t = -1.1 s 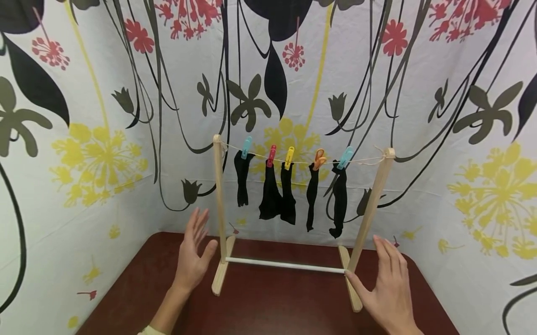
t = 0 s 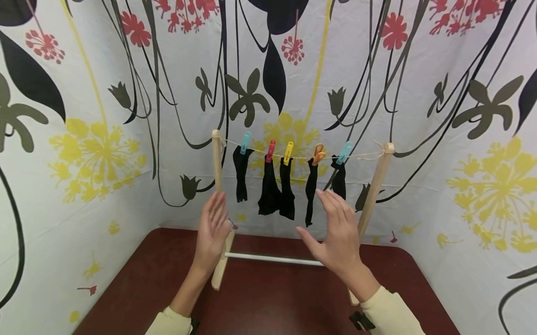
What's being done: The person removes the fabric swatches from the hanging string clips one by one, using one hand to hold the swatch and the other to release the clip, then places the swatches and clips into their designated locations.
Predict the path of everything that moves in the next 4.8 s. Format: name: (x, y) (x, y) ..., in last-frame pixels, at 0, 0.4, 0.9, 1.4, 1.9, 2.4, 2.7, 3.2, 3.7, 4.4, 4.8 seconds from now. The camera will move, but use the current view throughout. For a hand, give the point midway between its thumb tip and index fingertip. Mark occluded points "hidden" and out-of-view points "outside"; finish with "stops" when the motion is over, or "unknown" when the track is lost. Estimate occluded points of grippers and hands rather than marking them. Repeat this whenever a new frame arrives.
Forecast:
black fabric swatch: (241, 172) (241, 172) (241, 172) (241, 172) (241, 174) (239, 174) (239, 173) (240, 173) (239, 173) (235, 208) (227, 220)
light blue clothespin: (246, 142) (246, 142) (246, 142) (246, 142) (246, 142) (246, 142) (244, 145) (243, 149) (243, 146) (247, 142) (272, 153)
left hand: (227, 207) (239, 197) (240, 190) (246, 188) (250, 187) (249, 190) (250, 191) (249, 191) (247, 191) (239, 196) (230, 200)
right hand: (313, 210) (293, 198) (266, 175) (252, 148) (248, 136) (246, 136) (247, 141) (247, 144) (249, 139) (256, 136) (274, 156)

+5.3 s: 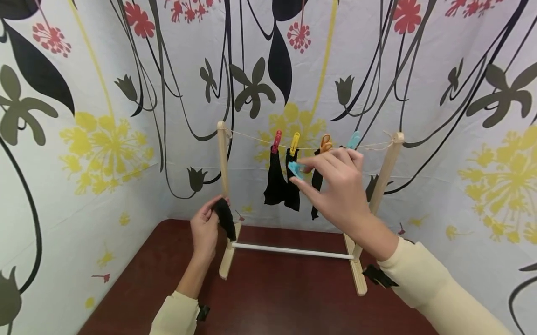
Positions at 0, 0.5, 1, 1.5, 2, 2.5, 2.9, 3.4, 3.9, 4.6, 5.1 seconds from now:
black fabric swatch: (226, 218) (214, 223) (209, 250) (200, 269) (205, 279) (204, 275) (200, 270) stops
light blue clothespin: (294, 169) (338, 214) (367, 254) (387, 276) (398, 298) (395, 310) (396, 313) stops
left hand: (227, 199) (216, 208) (214, 234) (201, 259) (202, 270) (200, 260) (197, 256) (195, 255) (189, 258) (191, 244) (206, 235)
right hand: (301, 172) (341, 212) (373, 256) (390, 276) (402, 302) (402, 312) (408, 323) (409, 325) (412, 325) (425, 279) (427, 266)

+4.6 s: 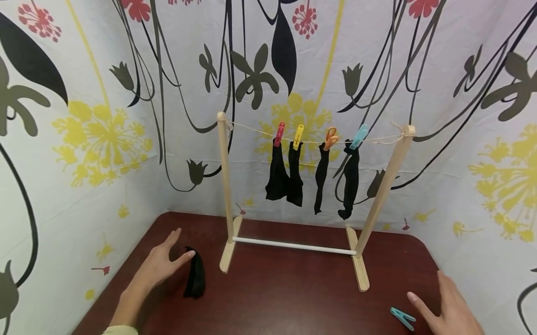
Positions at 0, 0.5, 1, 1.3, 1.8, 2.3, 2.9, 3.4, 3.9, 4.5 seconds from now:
left hand: (191, 239) (206, 231) (217, 225) (231, 224) (238, 219) (247, 209) (261, 194) (273, 183) (280, 181) (283, 186)
right hand: (431, 278) (433, 265) (423, 255) (410, 247) (391, 233) (364, 217) (346, 198) (327, 181) (306, 163) (288, 137)

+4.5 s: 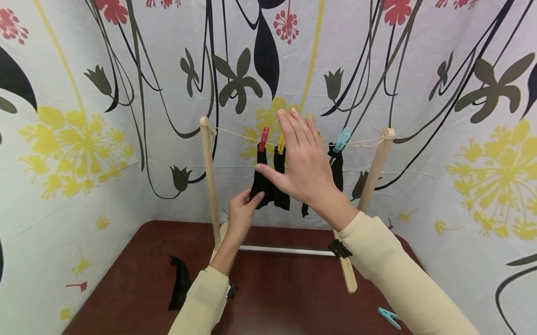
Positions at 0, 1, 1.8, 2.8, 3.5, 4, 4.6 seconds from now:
wide black fabric swatch: (262, 182) (260, 183) (258, 185) (254, 186) (234, 200) (227, 218) (200, 250)
red clothespin: (263, 139) (263, 140) (263, 146) (263, 137) (286, 144) (314, 180) (356, 226)
left hand: (269, 191) (265, 192) (262, 195) (254, 197) (233, 208) (222, 225) (199, 252)
right hand: (272, 141) (268, 137) (268, 141) (269, 133) (289, 153) (319, 188) (354, 231)

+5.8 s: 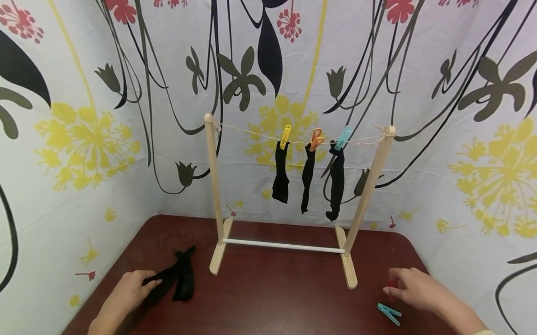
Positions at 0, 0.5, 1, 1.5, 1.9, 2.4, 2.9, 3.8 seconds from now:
wide black fabric swatch: (164, 280) (164, 281) (163, 284) (156, 289) stops
red clothespin: (393, 288) (397, 303) (399, 309) (395, 305) stops
left hand: (163, 280) (162, 287) (164, 282) (162, 251) (168, 233) (200, 216) (236, 206) (267, 186)
right hand: (392, 290) (394, 296) (393, 301) (392, 278) (395, 239) (387, 219) (373, 212) (338, 180)

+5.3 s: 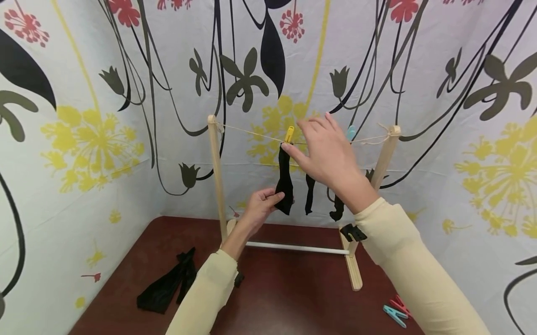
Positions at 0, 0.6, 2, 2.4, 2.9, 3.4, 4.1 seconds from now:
black fabric swatch: (284, 181) (283, 183) (279, 181) (275, 204) (262, 211) (238, 222) (202, 233)
yellow clothespin: (289, 136) (286, 145) (288, 136) (290, 128) (295, 134) (325, 149) (377, 197)
left hand: (291, 194) (289, 196) (283, 196) (280, 203) (266, 209) (242, 221) (205, 231)
right hand: (296, 132) (292, 135) (292, 125) (294, 118) (300, 123) (334, 142) (385, 193)

